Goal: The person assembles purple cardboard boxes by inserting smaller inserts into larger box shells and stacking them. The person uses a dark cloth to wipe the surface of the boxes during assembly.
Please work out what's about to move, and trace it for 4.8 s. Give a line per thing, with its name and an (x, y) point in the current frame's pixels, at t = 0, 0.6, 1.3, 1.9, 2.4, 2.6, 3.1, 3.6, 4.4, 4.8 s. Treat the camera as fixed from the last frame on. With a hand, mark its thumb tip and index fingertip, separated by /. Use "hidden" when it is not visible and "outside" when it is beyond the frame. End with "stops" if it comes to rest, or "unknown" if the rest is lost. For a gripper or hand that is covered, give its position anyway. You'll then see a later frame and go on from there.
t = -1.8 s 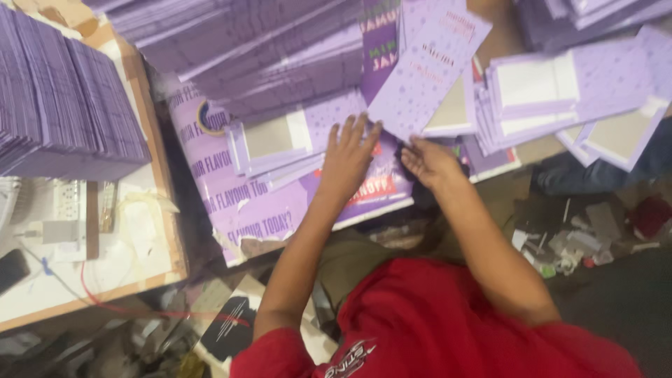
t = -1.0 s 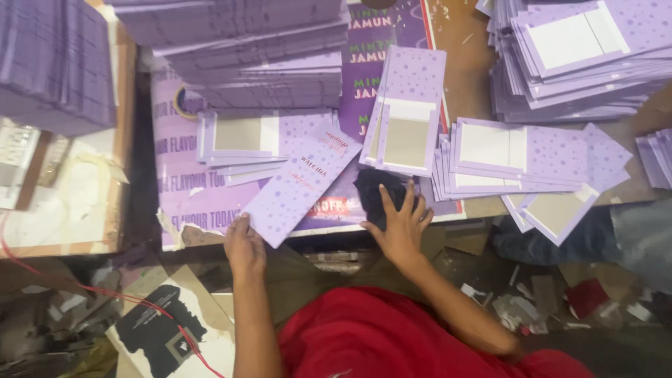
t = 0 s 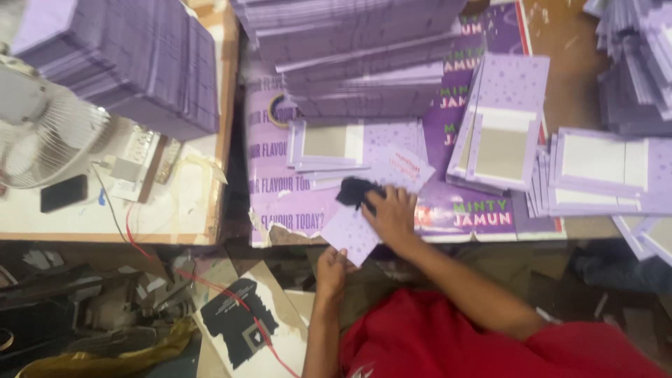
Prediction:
black cloth: (359, 193) (395, 170) (347, 226) (342, 210) (424, 182) (389, 197) (394, 201) (519, 137) (583, 146) (583, 146)
purple dotted box shell: (376, 202) (352, 220) (376, 220) (376, 219) (344, 222) (349, 225) (352, 227) (355, 224) (344, 218) (345, 214)
left hand: (343, 249)/(350, 245) (310, 261)/(315, 254) (322, 244)/(317, 243) (324, 247)/(331, 247) (303, 251)/(310, 252) (303, 252)/(310, 252) (306, 254)/(314, 255) (304, 252)/(311, 254) (298, 234)/(303, 235) (301, 230)/(305, 234)
right hand: (362, 209)/(368, 199) (397, 187)/(406, 174) (350, 241)/(355, 227) (345, 223)/(352, 216) (421, 195)/(432, 187) (384, 214)/(391, 203) (394, 218)/(403, 208) (522, 124)/(557, 106) (388, 219)/(393, 212) (388, 221)/(396, 211)

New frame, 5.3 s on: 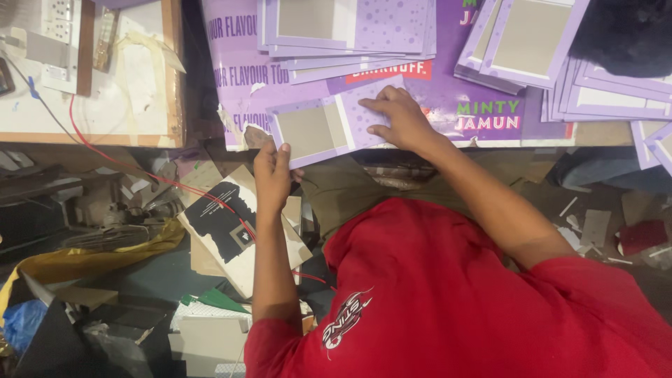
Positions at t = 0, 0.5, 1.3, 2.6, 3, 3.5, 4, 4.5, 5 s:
black cloth: (625, 35) (625, 35) (625, 35) (625, 35) (625, 35) (625, 35) (625, 35) (625, 35) (634, 5)
purple dotted box shell: (338, 122) (339, 121) (341, 119) (351, 30) (361, 19) (354, 21) stops
purple dotted box shell: (531, 25) (531, 25) (531, 25) (531, 25) (531, 25) outside outside (569, 4) (375, 134)
left hand: (285, 144)/(292, 143) (291, 140)/(291, 151) (293, 138)/(295, 137) (289, 49)/(279, 29) (296, 31)/(268, 10) (422, 55)/(414, 45) (525, 56)/(502, 14) (492, 83)/(478, 57) (329, 139)/(326, 123)
right hand: (371, 133)/(361, 103) (368, 134)/(350, 113) (368, 137)/(350, 112) (413, 57)/(431, 35) (413, 56)/(422, 35) (529, 65)/(542, 61) (559, 65)/(574, 55) (566, 107)/(552, 103) (641, 39)/(670, 18)

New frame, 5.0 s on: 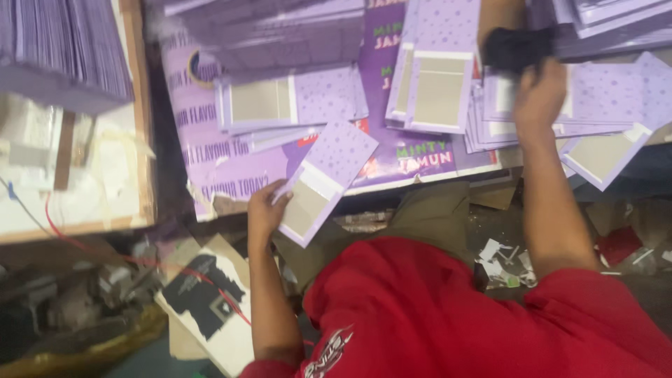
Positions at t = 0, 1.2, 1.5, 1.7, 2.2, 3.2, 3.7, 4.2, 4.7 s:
black cloth: (519, 50) (369, 141) (430, 180) (376, 187) (342, 173) (329, 156) (406, 146) (461, 145) (537, 144)
purple dotted box shell: (324, 184) (315, 187) (305, 160) (341, 171) (339, 170) (349, 176) (295, 178) (316, 180) (312, 178)
left hand: (290, 194)/(286, 180) (275, 198)/(271, 190) (265, 204)/(261, 206) (316, 216)/(308, 200) (292, 184)/(282, 190) (290, 204)/(310, 201) (238, 206)/(258, 208) (253, 205)/(271, 209) (271, 204)/(277, 199)
right hand: (527, 76)/(543, 57) (356, 145)/(365, 134) (418, 183)/(426, 177) (378, 186)/(385, 178) (344, 165)/(354, 162) (332, 152)/(341, 146) (412, 152)/(422, 146) unknown

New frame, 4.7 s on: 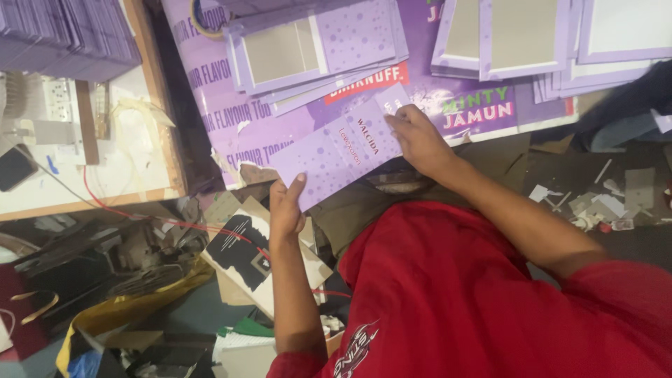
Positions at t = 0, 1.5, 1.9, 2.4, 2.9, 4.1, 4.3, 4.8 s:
purple dotted box shell: (344, 147) (341, 140) (341, 133) (340, 144) (342, 141) (339, 144) (346, 147) (339, 146)
left hand: (302, 178)/(307, 170) (281, 177)/(290, 166) (380, 149)/(355, 106) (382, 160)/(366, 117) (382, 158)/(364, 116) (377, 158)/(358, 117) (373, 156)/(343, 122) (361, 158)/(329, 117)
right hand: (396, 136)/(388, 122) (390, 137)/(386, 122) (382, 118)/(398, 79) (375, 110)/(386, 85) (372, 101)/(386, 87) (388, 138)/(391, 125) (398, 131)/(400, 124) (368, 158)/(371, 139)

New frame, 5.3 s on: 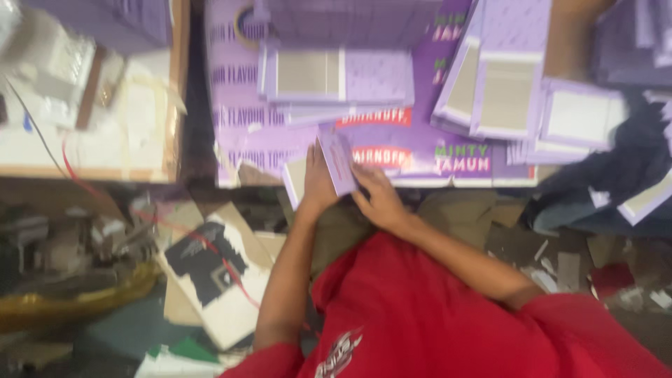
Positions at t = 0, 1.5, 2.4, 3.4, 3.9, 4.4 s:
purple dotted box shell: (326, 170) (333, 84) hidden (343, 142) (323, 156) (330, 118)
small stack of purple box shells: (338, 84) (335, 90) (341, 119) (344, 145) (322, 157) (329, 119)
left hand: (352, 176)/(343, 143) (290, 73)/(263, 71) (294, 134)/(276, 107) (298, 158)/(287, 141) (267, 170)/(250, 152) (268, 123)/(262, 110)
right hand: (356, 189)/(355, 163) (373, 86)/(413, 66) (380, 132)/(401, 102) (382, 142)/(393, 116) (373, 136)/(364, 123) (379, 112)/(380, 103)

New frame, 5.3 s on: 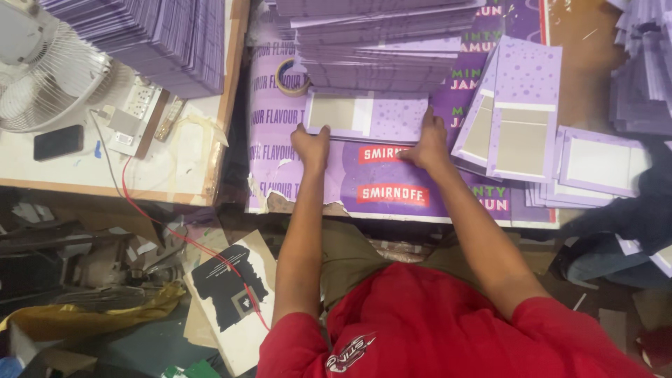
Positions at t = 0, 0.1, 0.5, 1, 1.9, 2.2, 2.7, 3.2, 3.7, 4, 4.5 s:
black cloth: (640, 208) (640, 208) (640, 208) (640, 208) outside (467, 204) (395, 180) (471, 217) (352, 176) (414, 165) (487, 212)
purple dotted box shell: (524, 109) (524, 109) (524, 109) (537, 132) (369, 191) (377, 196) (372, 205) (381, 197) (388, 169) (382, 180) (364, 190)
left hand: (327, 128)/(313, 128) (330, 128)/(312, 127) (328, 128)/(306, 127) (428, 165)/(420, 147) (316, 202)/(322, 198) (323, 198)/(326, 194) (320, 199)/(324, 197) (319, 215)/(325, 208) (331, 223)/(330, 223) (331, 222)/(330, 221) (309, 205)/(300, 206)
right hand: (400, 151)/(430, 110) (400, 148)/(434, 106) (409, 149)/(434, 119) (541, 193)/(556, 192) outside (485, 216)/(497, 198) (400, 185)/(407, 172) (465, 223)/(470, 204) (341, 192)/(343, 180) (406, 176)/(414, 163) (498, 229)/(508, 218)

